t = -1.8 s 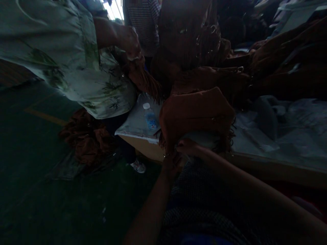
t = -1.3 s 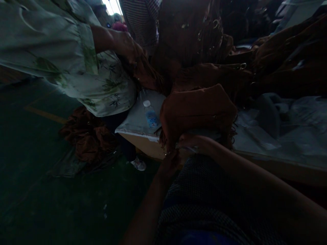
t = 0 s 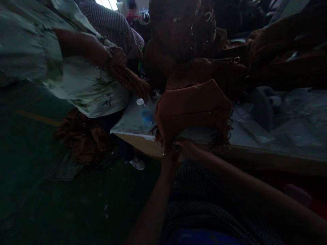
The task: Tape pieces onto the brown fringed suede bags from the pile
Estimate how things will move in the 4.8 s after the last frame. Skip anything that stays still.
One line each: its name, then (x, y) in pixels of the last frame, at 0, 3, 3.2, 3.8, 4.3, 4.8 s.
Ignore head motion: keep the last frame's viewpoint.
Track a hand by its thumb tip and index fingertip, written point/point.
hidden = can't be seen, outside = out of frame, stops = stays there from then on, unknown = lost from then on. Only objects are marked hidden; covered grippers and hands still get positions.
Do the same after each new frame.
brown fringed suede bag: (192, 110) (184, 112) stops
small clear plastic wrap piece: hidden hidden hidden hidden (245, 108) (215, 128)
left hand: (175, 148)/(173, 146) (194, 123)/(195, 126) unknown
right hand: (176, 147)/(173, 148) (208, 124)/(206, 124) (208, 127)/(205, 126) (238, 113)/(240, 112) (244, 108)/(243, 110) (223, 127)/(223, 129)

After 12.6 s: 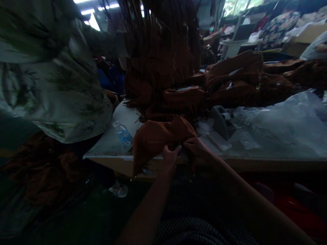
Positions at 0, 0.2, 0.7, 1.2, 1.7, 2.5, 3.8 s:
small clear plastic wrap piece: (183, 152) (182, 151) (182, 154) (181, 156) (181, 156) (180, 153) (176, 150)
left hand: (180, 145)/(173, 144) (180, 147)/(173, 145) (182, 152)/(173, 147) (182, 151)/(179, 151) (181, 150)/(180, 154) (178, 150)/(178, 151) (179, 150)/(173, 150)
right hand: (184, 145)/(184, 148) (181, 145)/(184, 150) (180, 150)/(183, 151) (180, 152)/(181, 153) (182, 155)/(181, 154) (179, 149)/(178, 151) (240, 122)/(242, 125)

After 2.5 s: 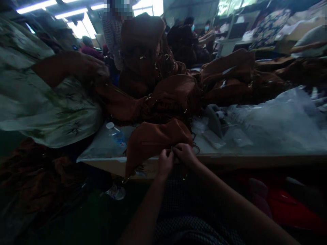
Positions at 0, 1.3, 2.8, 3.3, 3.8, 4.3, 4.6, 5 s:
strip of clear tape: hidden (230, 122) (229, 130) (231, 132) (233, 133) (234, 134) (236, 139) (245, 142)
right hand: (172, 149)/(171, 151) (230, 121)/(232, 124) (229, 134)/(230, 133) (232, 134)/(231, 133) (233, 135)/(232, 135) (239, 135)/(236, 136) (240, 140)/(236, 140) (246, 140)/(245, 143)

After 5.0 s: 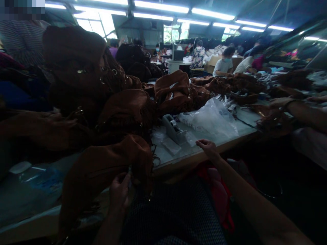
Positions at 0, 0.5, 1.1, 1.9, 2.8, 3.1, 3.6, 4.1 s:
right hand: (196, 141)/(196, 143) (200, 141)/(200, 142) (207, 132)/(208, 136) (207, 131)/(206, 134) (206, 147)/(203, 144) (213, 139)/(210, 136) (187, 131)/(188, 135) (184, 133)/(186, 137)

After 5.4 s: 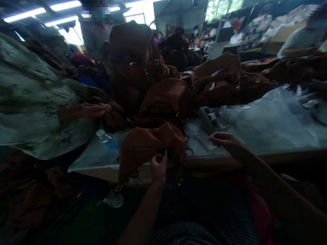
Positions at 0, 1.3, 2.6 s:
small clear plastic wrap piece: (166, 155) (165, 160) (169, 162)
strip of clear tape: (208, 140) (168, 155) hidden
right hand: (208, 140)/(208, 142) (170, 158)/(171, 161) (167, 154)/(169, 156)

